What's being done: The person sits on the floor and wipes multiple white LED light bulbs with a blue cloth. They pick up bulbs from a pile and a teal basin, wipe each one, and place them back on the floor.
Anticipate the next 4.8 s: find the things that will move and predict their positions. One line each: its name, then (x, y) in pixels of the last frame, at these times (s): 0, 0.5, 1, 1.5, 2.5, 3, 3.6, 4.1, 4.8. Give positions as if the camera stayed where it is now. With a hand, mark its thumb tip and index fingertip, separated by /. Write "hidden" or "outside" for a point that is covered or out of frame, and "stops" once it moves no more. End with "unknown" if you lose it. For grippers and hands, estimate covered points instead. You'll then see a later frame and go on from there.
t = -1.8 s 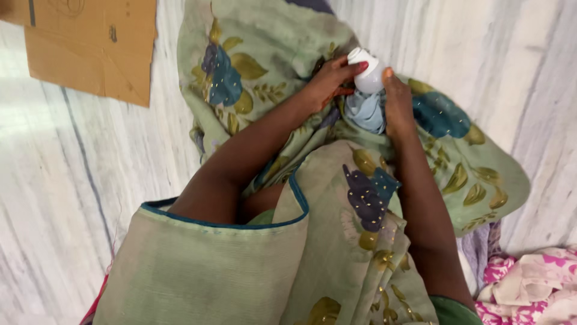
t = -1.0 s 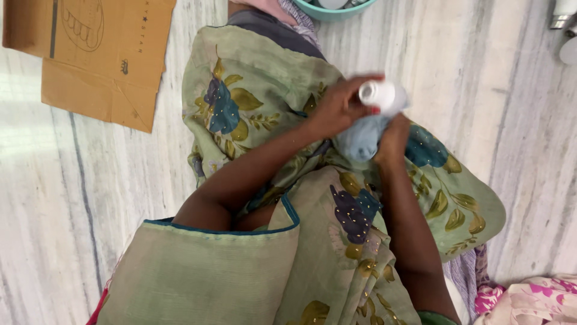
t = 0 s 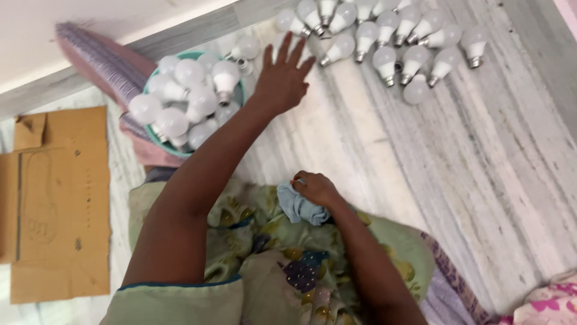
blue cloth: (300, 204) (328, 214) (306, 204) (297, 204) (322, 174) (271, 179) (274, 186) (271, 188) (270, 208)
white LED bulb: hidden (275, 40) (275, 40) (271, 40) (281, 197) hidden hidden hidden (250, 184)
white LED bulb: (413, 62) (396, 74) (381, 85) (342, 182) stops
white LED bulb: (386, 64) (386, 64) (345, 82) (342, 124) stops
white bulb without cap: (416, 90) (415, 104) (398, 98) stops
left hand: (307, 88)/(314, 58) (434, 97)/(445, 64) (382, 125)/(375, 105) (311, 85)/(306, 54) (278, 210)/(288, 183) (283, 201)/(282, 190) (277, 216)/(279, 206) (277, 216)/(280, 210) (259, 195)/(252, 182)
right hand: (289, 184)/(294, 180) (298, 170)/(302, 167) (292, 177)/(298, 171) (283, 186)/(288, 174) (323, 155)/(325, 155) (278, 189)/(279, 181) (268, 207)/(264, 198) (262, 207)/(263, 197) (275, 198)/(280, 204)

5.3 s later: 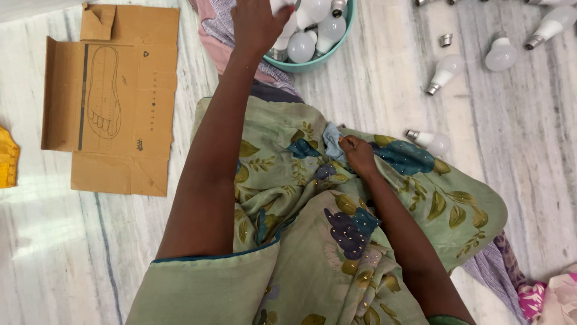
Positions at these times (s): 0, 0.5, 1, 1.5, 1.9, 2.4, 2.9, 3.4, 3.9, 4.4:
blue cloth: (333, 141) (344, 145) (415, 166) (360, 153) (374, 138) (331, 139) (353, 161) (348, 163) (366, 152) (436, 111)
white LED bulb: (430, 142) (430, 142) (422, 141) (323, 151) (322, 141) (313, 165) (304, 125) (272, 98) (299, 120) (289, 120)
left hand: (289, 11)/outside (319, 135)/(318, 108) (327, 149)/(327, 131) (340, 154)/(334, 136) (340, 154)/(339, 148) (335, 176)/(339, 168) (334, 140)/(335, 135) (306, 107)/(314, 108) (328, 127)/(334, 133) (327, 128)/(333, 137)
right hand: (340, 140)/(342, 144) (353, 139)/(355, 137) (408, 155)/(431, 141) (337, 171)/(327, 147) (379, 131)/(382, 118) (337, 142)/(342, 148) (357, 139)/(352, 146) (351, 145)/(350, 153) (378, 136)/(376, 122) (430, 88)/(461, 58)

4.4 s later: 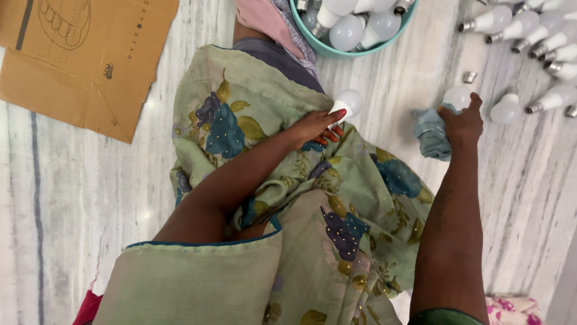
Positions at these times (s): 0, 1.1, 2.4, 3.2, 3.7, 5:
blue cloth: (433, 134) (353, 158) (339, 152) (332, 155) (333, 152) (350, 155)
teal plastic basin: (353, 22) (353, 22) (353, 22) (353, 22) outside (370, 42)
white LED bulb: (345, 105) (352, 132) (498, 154) outside outside hidden
white LED bulb: (456, 98) hidden (483, 169) stops
heap of white bulbs: (352, 20) (352, 20) (352, 20) (352, 20) (352, 20) (351, 64)
left hand: (342, 115)/(340, 125) (347, 131)/(345, 127) (353, 124)/(349, 105) (330, 26)/(318, 30) (323, 26)/(320, 25) (299, 63)/(300, 51)
right hand: (438, 112)/(474, 95) (333, 155)/(335, 142) (318, 151)/(319, 145) (338, 143)/(343, 135) (343, 138)/(344, 133) (375, 134)/(374, 128)

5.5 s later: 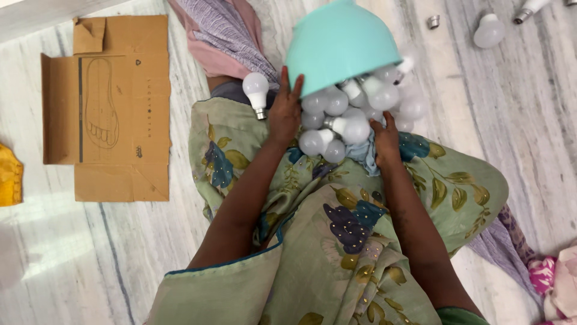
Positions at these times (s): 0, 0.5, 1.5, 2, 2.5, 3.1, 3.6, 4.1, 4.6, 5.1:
blue cloth: (364, 153) (368, 151) (366, 151) (367, 153) (368, 157) (369, 161) (368, 160) (365, 165) (362, 171) (355, 152)
teal plastic basin: (343, 47) (383, 67) (328, 28) (328, 60) (284, 25) (263, 43) stops
white bulb without cap: hidden hidden hidden hidden hidden hidden hidden hidden (349, 136) (322, 141)
heap of white bulbs: (352, 110) (368, 81) stops
left hand: (291, 99)/(303, 73) (344, 95)/(371, 85) (291, 68)/(272, 43) (278, 75)/(264, 53) (261, 43)/(269, 44) (281, 53)/(287, 54) (321, 131)/(315, 110) (345, 154)/(343, 121) (336, 138)/(332, 119) (317, 135)/(320, 126)
right hand: (371, 121)/(379, 111) (373, 121)/(376, 112) (365, 123)/(374, 112) (368, 125)/(375, 116) (367, 130)/(378, 118) (365, 128)/(375, 114) (365, 132)/(370, 122) (351, 135)/(363, 123) (366, 138)/(359, 135) (369, 126)/(370, 118)

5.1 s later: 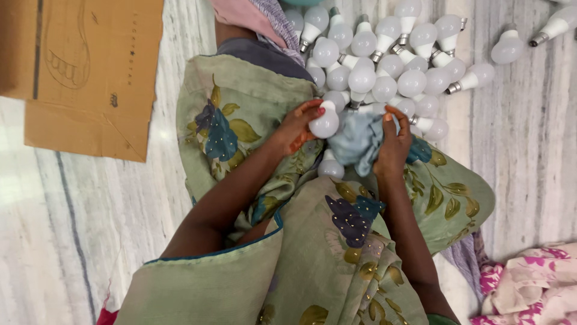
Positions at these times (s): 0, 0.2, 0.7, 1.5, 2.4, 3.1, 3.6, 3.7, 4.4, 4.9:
blue cloth: (358, 140) (348, 124) (342, 136) (336, 143) (334, 141) (336, 141) (335, 141) (335, 141) (339, 139) (338, 149)
white bulb without cap: (324, 120) (323, 117) (330, 114) (329, 120) (333, 114) (336, 112) (336, 111) (336, 111) (335, 107) (342, 110)
right hand: (381, 118)/(382, 110) (327, 139)/(338, 115) (321, 139)/(346, 111) (319, 139)/(340, 112) (335, 128)/(352, 105) (339, 124)/(353, 104) (339, 123)/(353, 104) (339, 123)/(353, 104) (344, 120)/(355, 106) (348, 127)/(354, 113)

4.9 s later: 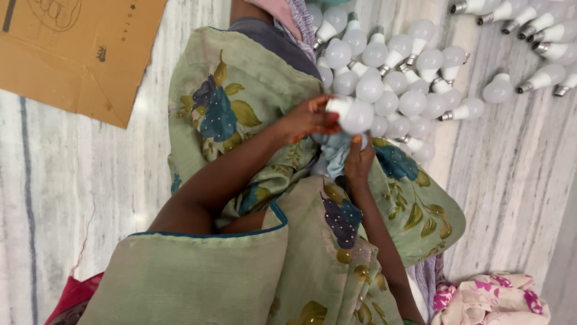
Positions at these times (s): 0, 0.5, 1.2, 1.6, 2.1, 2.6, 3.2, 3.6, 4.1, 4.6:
blue cloth: (337, 152) (386, 149) (385, 146) (364, 135) (368, 135) (345, 131) (344, 152) (337, 152) (334, 151) (333, 149)
white LED bulb: hidden (320, 132) (331, 127) (335, 131) (351, 130) (334, 111) (349, 104) hidden hidden hidden
left hand: (338, 112)/(342, 98) (338, 5)/outside (330, 139)/(339, 115) (339, 110)/(336, 114) (352, 149)/(349, 117) (331, 133)/(335, 120) (357, 128)/(354, 113) unknown
right hand: (353, 133)/(359, 120) (426, 137)/(416, 132) (427, 133)/(416, 127) (378, 127)/(376, 115) (358, 126)/(366, 116) (327, 140)/(338, 126) (363, 124)/(351, 127) (347, 127)/(340, 128) (343, 130)/(338, 129) (341, 128)/(336, 127)

